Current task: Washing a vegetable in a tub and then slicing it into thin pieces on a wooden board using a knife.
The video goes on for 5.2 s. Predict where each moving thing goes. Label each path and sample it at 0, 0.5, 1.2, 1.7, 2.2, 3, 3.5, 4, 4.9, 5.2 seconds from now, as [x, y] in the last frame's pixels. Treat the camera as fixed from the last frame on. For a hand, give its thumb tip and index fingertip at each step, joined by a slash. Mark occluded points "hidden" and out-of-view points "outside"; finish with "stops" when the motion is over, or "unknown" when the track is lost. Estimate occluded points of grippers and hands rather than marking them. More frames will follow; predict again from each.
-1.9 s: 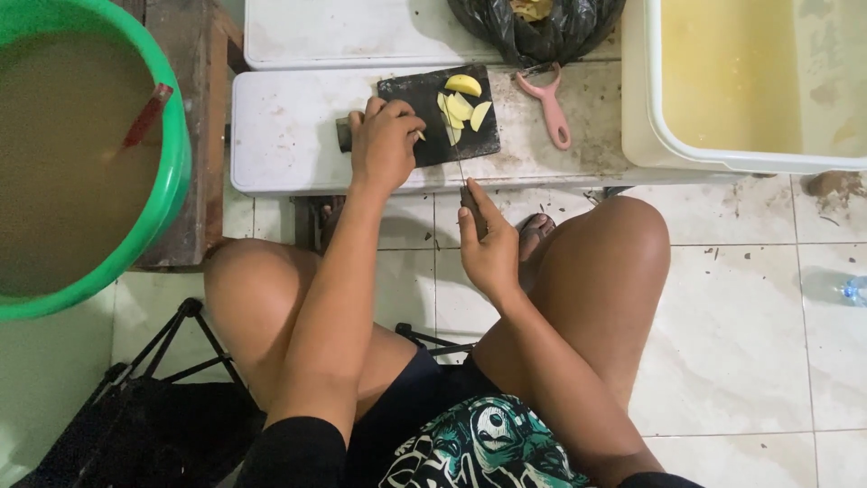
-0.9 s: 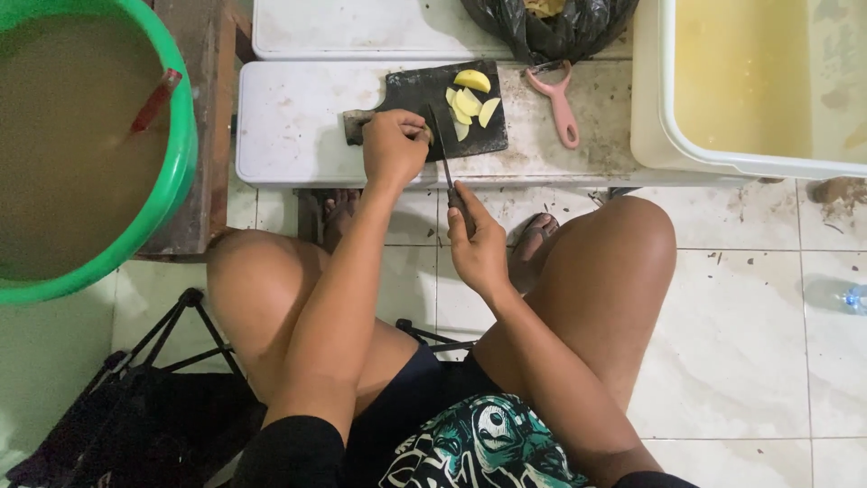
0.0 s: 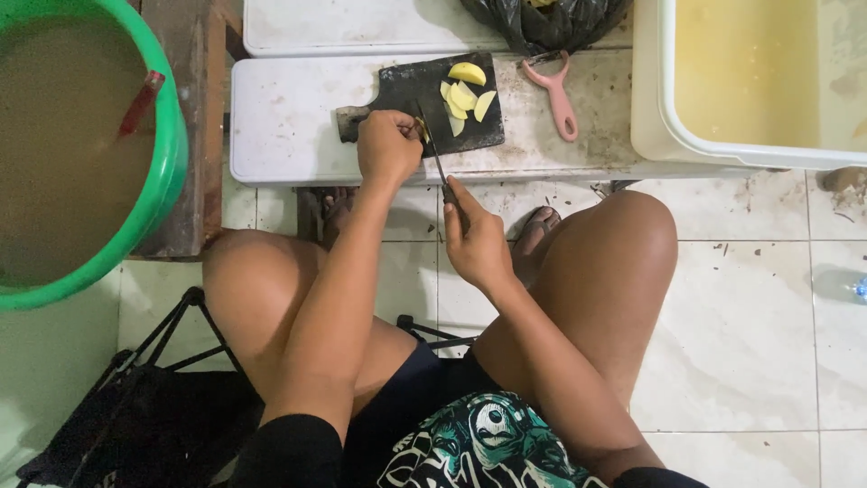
kitchen knife with dark handle: [439, 165] [438, 164] [458, 164] [471, 158] [466, 160] [464, 171] [522, 146] [465, 159] [438, 167] [440, 162]
small peeled potato piece: [423, 130] [418, 129] [422, 128] [446, 88] [446, 88] [449, 91] hidden hidden hidden hidden
peeled yellow potato wedge: [467, 72] [467, 72] [467, 72] [467, 72] [467, 72] [467, 72] [480, 75] [407, 90] [421, 129] [422, 127]
left hand: [414, 137]/[415, 130] [417, 133]/[416, 127] [413, 130]/[413, 127] [417, 132]/[448, 101] [414, 131]/[456, 93] [390, 93]/[403, 65] [458, 83]/[479, 75] [413, 94]/[404, 110] [414, 126]/[410, 121] [413, 125]/[410, 123]
right hand: [455, 209]/[451, 183] [451, 200]/[447, 174] [472, 214]/[469, 185] [475, 208]/[477, 172] [473, 214]/[473, 177] [476, 213]/[476, 185] [523, 190]/[530, 160] [476, 201]/[478, 173] [450, 207]/[448, 181] [453, 203]/[450, 172]

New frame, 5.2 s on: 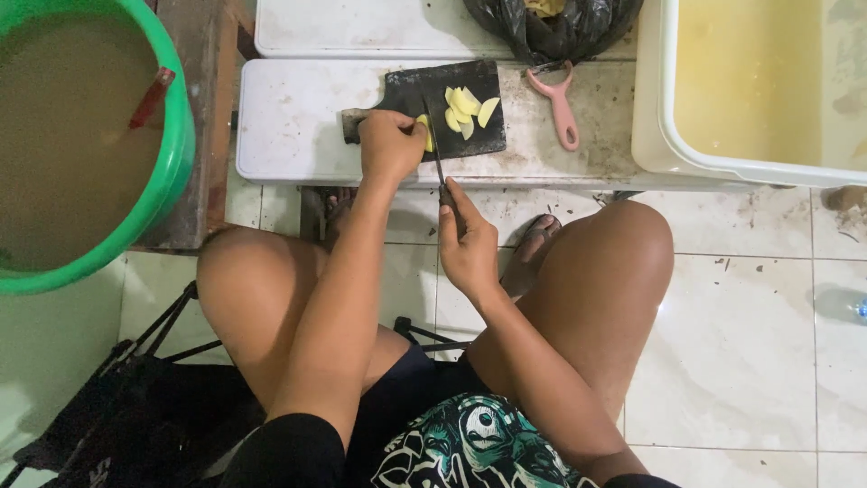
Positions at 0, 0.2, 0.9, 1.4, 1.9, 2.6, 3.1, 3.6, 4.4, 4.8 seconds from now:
kitchen knife with dark handle: [439, 165] [438, 166] [439, 172] [435, 164] [433, 164] [459, 183] [466, 145] [472, 141] [469, 136] [484, 137]
left hand: [416, 129]/[413, 127] [416, 129]/[412, 126] [420, 128]/[410, 124] [420, 130]/[414, 125] [415, 130]/[411, 125] [417, 129]/[417, 124] [447, 112]/[442, 115] [473, 153]/[460, 144] [462, 143]/[454, 143] [427, 104]/[441, 108]
right hand: [451, 207]/[449, 176] [447, 215]/[446, 184] [450, 221]/[451, 190] [443, 208]/[444, 181] [439, 204]/[441, 177] [469, 231]/[470, 201] [476, 210]/[470, 174] [478, 206]/[475, 171] [479, 201]/[473, 168] [482, 200]/[492, 165]

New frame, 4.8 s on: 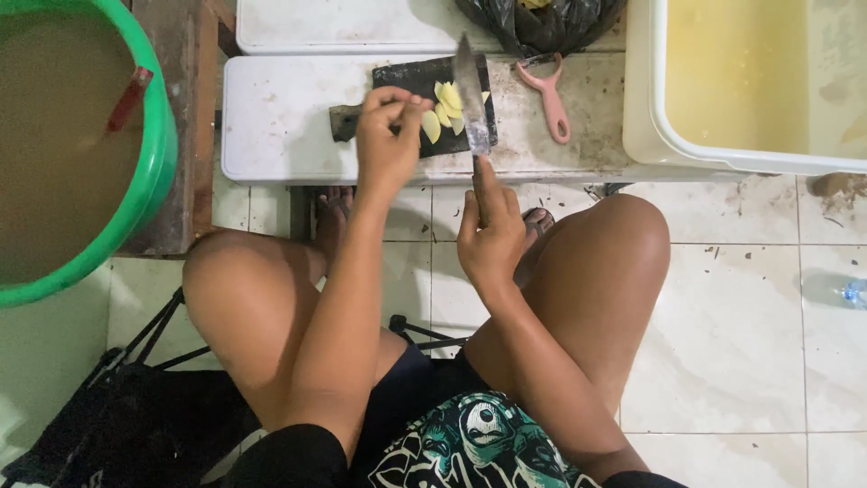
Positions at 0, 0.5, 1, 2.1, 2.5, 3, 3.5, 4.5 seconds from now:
kitchen knife with dark handle: [477, 133] [437, 177] [451, 163] [420, 166] [417, 162] [416, 162] [417, 165] [454, 177]
left hand: [417, 100]/[431, 104] [409, 133]/[407, 118] [406, 128]/[410, 116] [407, 129]/[401, 122] stops
right hand: [476, 197]/[485, 161] [450, 213]/[449, 187] [462, 200]/[464, 173] [427, 211]/[429, 180] [424, 207]/[426, 174] [422, 203]/[425, 172] [420, 203]/[424, 172] [459, 225]/[463, 192]

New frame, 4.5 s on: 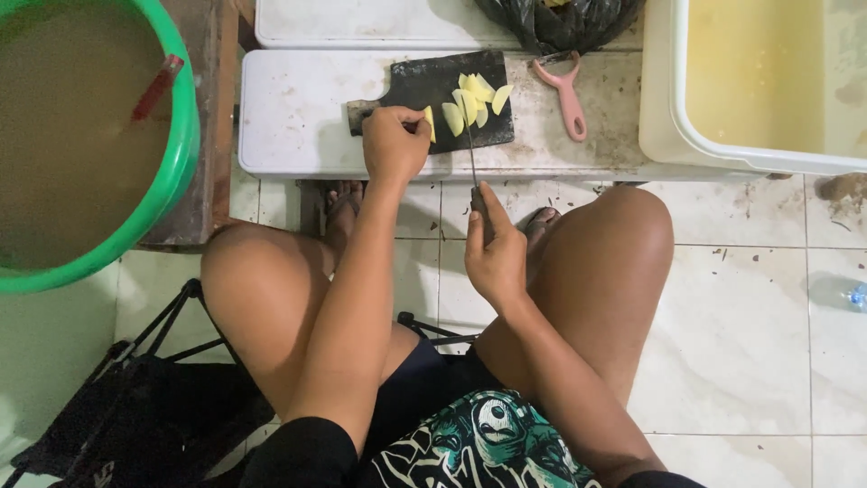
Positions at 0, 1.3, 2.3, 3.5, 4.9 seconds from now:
kitchen knife with dark handle: [474, 171] [430, 168] [426, 153] [474, 150] [435, 144]
left hand: [423, 123]/[423, 117] [420, 125]/[415, 122] [421, 126]/[421, 119] [436, 125]/[451, 103] [415, 117]/[418, 112]
right hand: [479, 218]/[482, 186] [434, 219]/[441, 184] [423, 195]/[434, 163] [475, 203]/[478, 174] [448, 187]/[446, 160]

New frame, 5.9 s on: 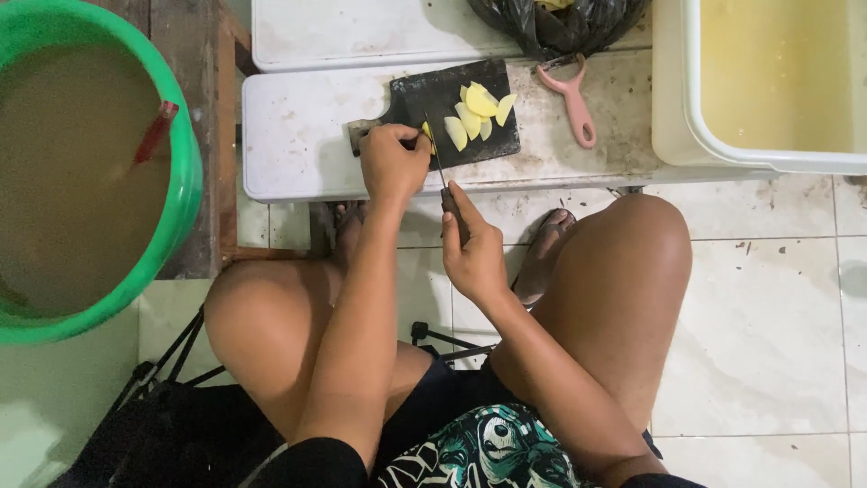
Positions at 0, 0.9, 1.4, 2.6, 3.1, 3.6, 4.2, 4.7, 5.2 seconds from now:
kitchen knife with dark handle: [442, 175] [438, 168] [446, 186] [468, 174] [478, 175] [462, 180] [439, 188] stops
left hand: [425, 139]/[421, 136] [420, 136]/[418, 134] [420, 136]/[419, 132] [420, 140]/[423, 134] [444, 151]/[461, 119] [412, 135]/[417, 126] [416, 144]/[416, 134] stops
right hand: [452, 215]/[450, 182] [446, 207]/[445, 176] [462, 240]/[460, 210] [480, 231]/[479, 199] [485, 228]/[482, 195] [474, 226]/[476, 191] [452, 228]/[450, 194] [454, 228]/[452, 198] [445, 230]/[449, 197]

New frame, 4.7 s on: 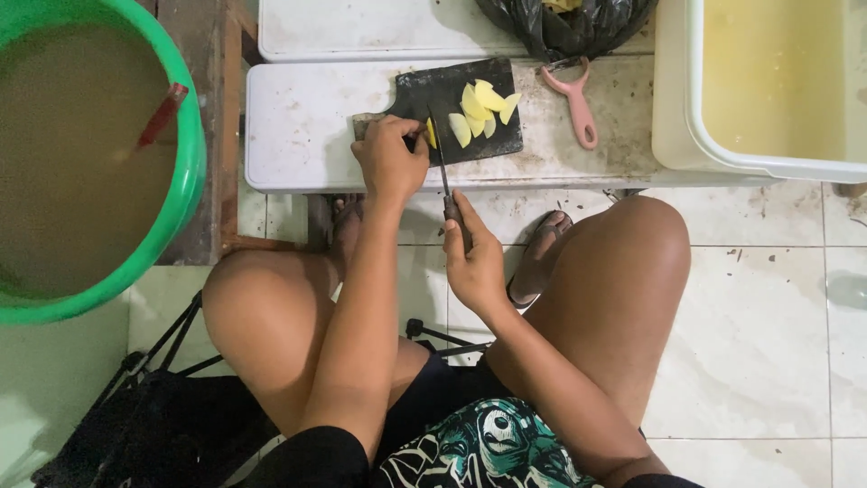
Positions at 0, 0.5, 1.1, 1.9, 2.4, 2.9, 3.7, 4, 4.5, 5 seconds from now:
kitchen knife with dark handle: [443, 176] [441, 177] [442, 184] [474, 168] [471, 165] [461, 174] [436, 178] [436, 176] [431, 181] [431, 181]
left hand: [420, 137]/[422, 133] [420, 138]/[421, 131] [423, 132]/[423, 130] [430, 144]/[456, 118] [409, 138]/[441, 107] [424, 128]/[417, 125] [413, 142]/[413, 135] stops
right hand: [457, 222]/[456, 193] [448, 223]/[453, 192] [452, 226]/[456, 197] [480, 223]/[481, 191] [477, 225]/[480, 191] [472, 223]/[474, 190] [455, 219]/[450, 193] [455, 221]/[449, 192] [446, 221]/[443, 190] [443, 226]/[443, 192]

